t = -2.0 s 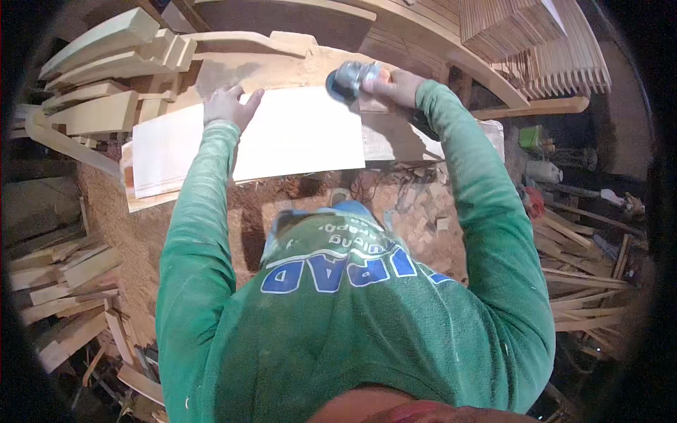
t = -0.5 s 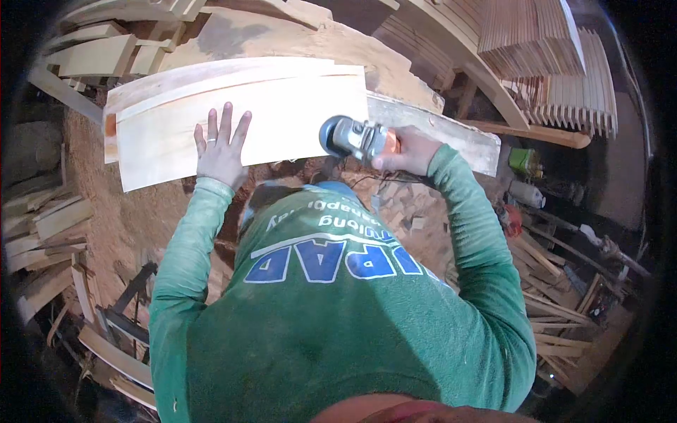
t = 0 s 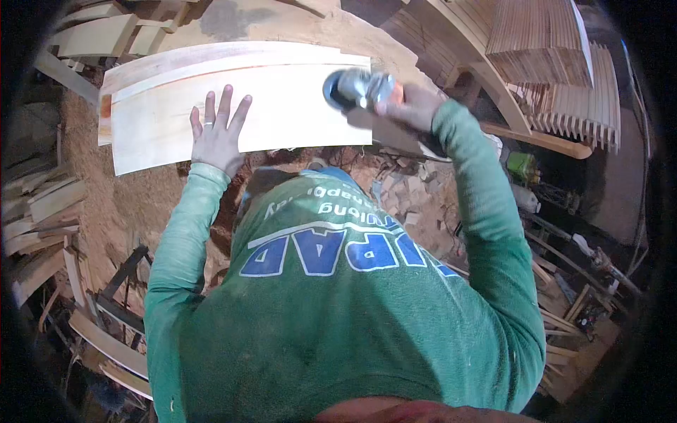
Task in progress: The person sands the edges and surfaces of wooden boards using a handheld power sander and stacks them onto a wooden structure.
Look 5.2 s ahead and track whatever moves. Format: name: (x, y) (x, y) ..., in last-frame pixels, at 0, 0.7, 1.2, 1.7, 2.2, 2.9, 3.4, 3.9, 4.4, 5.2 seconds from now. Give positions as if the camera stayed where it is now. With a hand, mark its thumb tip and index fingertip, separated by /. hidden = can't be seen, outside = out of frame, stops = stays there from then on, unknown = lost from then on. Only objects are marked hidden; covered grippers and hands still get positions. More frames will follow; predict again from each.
orange and grey power sander: (385, 93) (391, 85) (397, 52) (377, 73) (377, 100) (475, 132) (488, 147) (170, 122) (69, 154) (91, 147)
pale curved wooden boards: (243, 111) (247, 106) (247, 107) (243, 110) (244, 109) (257, 85) (207, 77) (166, 95) (135, 114) (144, 108)
left hand: (229, 150)/(248, 97) (231, 153)/(248, 96) (229, 147)/(249, 95) (228, 148)/(246, 94) (230, 146)/(246, 95) (252, 94)/(248, 67) (103, 121)/(94, 107) (107, 132)/(107, 108) stops
right hand: (376, 112)/(380, 102) (377, 102)/(386, 92) (386, 66)/(393, 70) (361, 90)/(371, 83) (371, 122)/(372, 106) (468, 135)/(466, 126) (469, 143)/(466, 143) (150, 162)/(190, 114) (63, 185)/(83, 140) (77, 182)/(106, 132)

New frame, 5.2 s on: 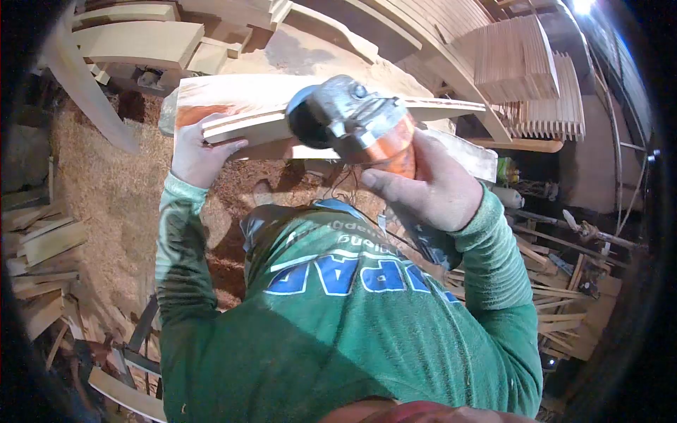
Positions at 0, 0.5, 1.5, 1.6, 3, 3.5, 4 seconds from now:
orange and grey power sander: (387, 148) (462, 142) (518, 147) (521, 162) (494, 190) (488, 190) (499, 192)
pale curved wooden boards: (284, 127) (341, 119) (352, 110) (358, 107) (360, 138) (360, 138) (351, 134)
left hand: (244, 144)/(236, 121) (239, 146)/(233, 127) (222, 144)/(213, 126) (225, 139)/(217, 118) (505, 347)/(536, 313) (440, 254)/(453, 212) (302, 139)/(315, 122)
right hand: (370, 179)/(368, 139) (455, 157)/(448, 136) (515, 141)/(511, 146) (519, 158)/(511, 159) (493, 187)/(484, 186) (486, 191)/(478, 187) (497, 192)/(490, 188)

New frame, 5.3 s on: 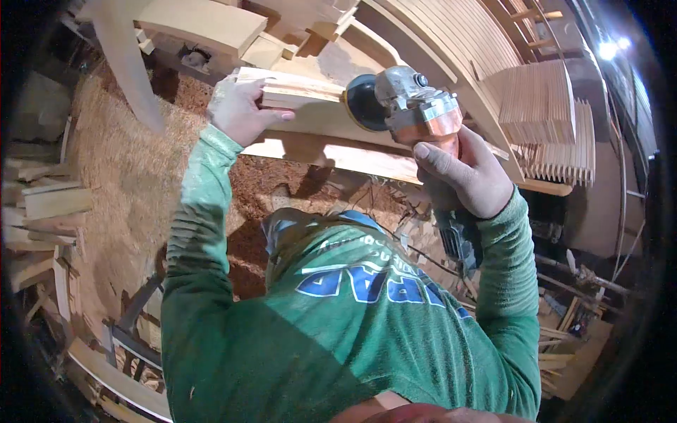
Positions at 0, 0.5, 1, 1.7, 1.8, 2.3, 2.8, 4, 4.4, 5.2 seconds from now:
orange and grey power sander: (432, 137) (326, 104) (397, 134) (445, 153) (461, 159) (507, 176) (389, 135) (481, 171) (517, 198) (489, 227)
pale curved wooden boards: (336, 114) (319, 128) (308, 118) (345, 129) (351, 128) (348, 125) (324, 118) (350, 126) (344, 124) (339, 118)
left hand: (293, 116)/(289, 89) (288, 117)/(291, 97) (285, 117)/(286, 92) (244, 117)/(245, 101) (238, 118)/(241, 99) (237, 116)/(237, 100) (253, 117)/(249, 93) (245, 118)/(245, 92) (240, 118)/(237, 100) (394, 100)/(373, 95)
right hand: (423, 148)/(420, 137) (318, 128)/(326, 108) (388, 161)/(387, 126) (433, 162)/(436, 149) (452, 165)/(452, 155) (503, 178)/(499, 184) (380, 152)/(385, 126) (468, 176)/(469, 163) (512, 194)/(507, 193) (485, 225)/(483, 220)

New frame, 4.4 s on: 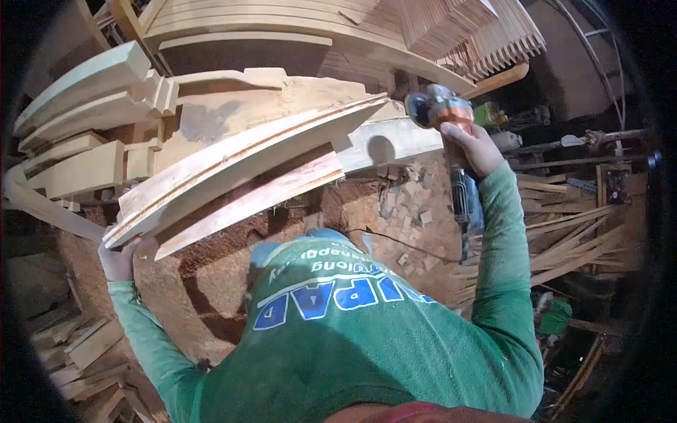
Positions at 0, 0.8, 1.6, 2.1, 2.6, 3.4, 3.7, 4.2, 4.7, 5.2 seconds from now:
orange and grey power sander: (455, 127) (448, 172) (439, 150) (435, 149) (431, 142) (415, 138) (420, 133) stops
pale curved wooden boards: (249, 161) (241, 158) (229, 166) (229, 166) (229, 166) (234, 169) (233, 171) (231, 175) (253, 153) (441, 21)
left hand: (135, 240)/(124, 227) (252, 117)/(235, 126) (409, 181)/(410, 198) (415, 183)/(407, 190) (410, 166)/(407, 148) (291, 139)/(282, 130) (168, 191)/(146, 187) (149, 203)/(126, 213) (139, 184)/(132, 195) (242, 7)/(234, 4)
right hand: (445, 127)/(441, 127) (446, 172)/(443, 166) (434, 147)/(435, 142) (430, 144)/(425, 142) (413, 141)/(410, 141) (416, 127)/(406, 143) (416, 120)/(409, 145) (384, 138)/(392, 135) (376, 122)/(355, 117) (513, 77)/(497, 60)

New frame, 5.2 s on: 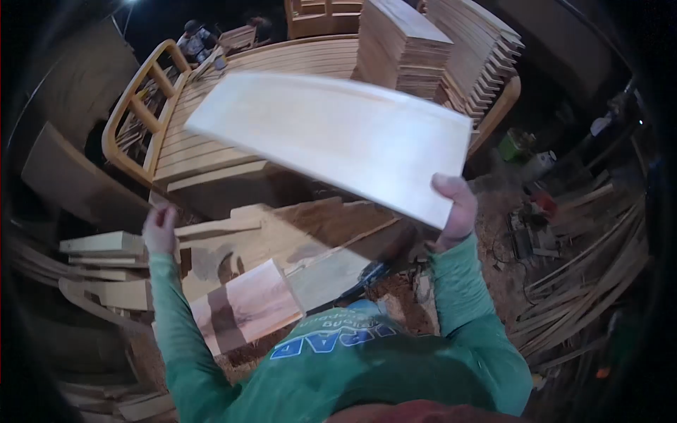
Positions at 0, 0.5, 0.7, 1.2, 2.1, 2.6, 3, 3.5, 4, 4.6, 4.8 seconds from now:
orange and grey power sander: (400, 248) (400, 248) (400, 248) (400, 248) (400, 248) (400, 248) (397, 251) (402, 255) (349, 284) (315, 293) (300, 310)
pale curved wooden boards: (338, 137) (455, 52) (451, 49) (430, 34) (421, 26) (405, 17) stops
left hand: (173, 211)/(169, 206) (225, 317)/(202, 316) (227, 318)/(202, 317) (227, 319)/(202, 318) (227, 324)/(203, 322) (348, 271)/(338, 253) (380, 270)/(374, 252) (393, 293)/(387, 277) (318, 359)/(319, 334) (205, 300)/(195, 294) (206, 299)/(197, 294)
right hand: (438, 180)/(423, 151) (493, 92)/(490, 83) (483, 84)/(482, 76) (446, 59)/(447, 64) (420, 31)/(422, 45) (432, 99)/(434, 90) (490, 185)/(499, 180) (413, 254)/(400, 257) (332, 284)/(327, 282) (307, 321)/(307, 299) (290, 335)/(297, 309)

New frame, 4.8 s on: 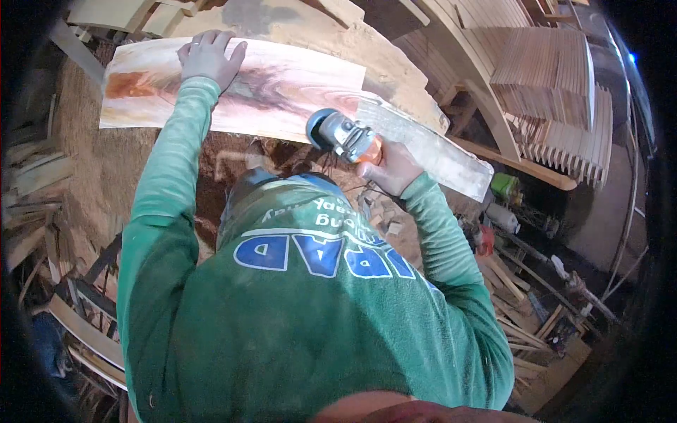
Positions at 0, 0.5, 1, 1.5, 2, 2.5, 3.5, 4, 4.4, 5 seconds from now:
orange and grey power sander: (363, 148) (383, 74) (378, 115) (365, 139) (369, 88) (363, 73) (374, 70) (319, 136) (386, 86) (364, 108)
reddish-grained wooden board: (235, 87) (232, 88) (232, 90) (233, 88) (230, 89) (230, 88) (227, 91) (234, 90) (235, 87) (231, 101)
right hand: (352, 173)/(362, 145) (368, 80)/(383, 91) (369, 135)/(367, 120) (355, 160)/(351, 134) (353, 103)/(365, 100) (347, 85)/(363, 89) (363, 82)/(372, 86) (305, 157)/(315, 127) (369, 87)/(379, 100) (353, 122)/(351, 108)

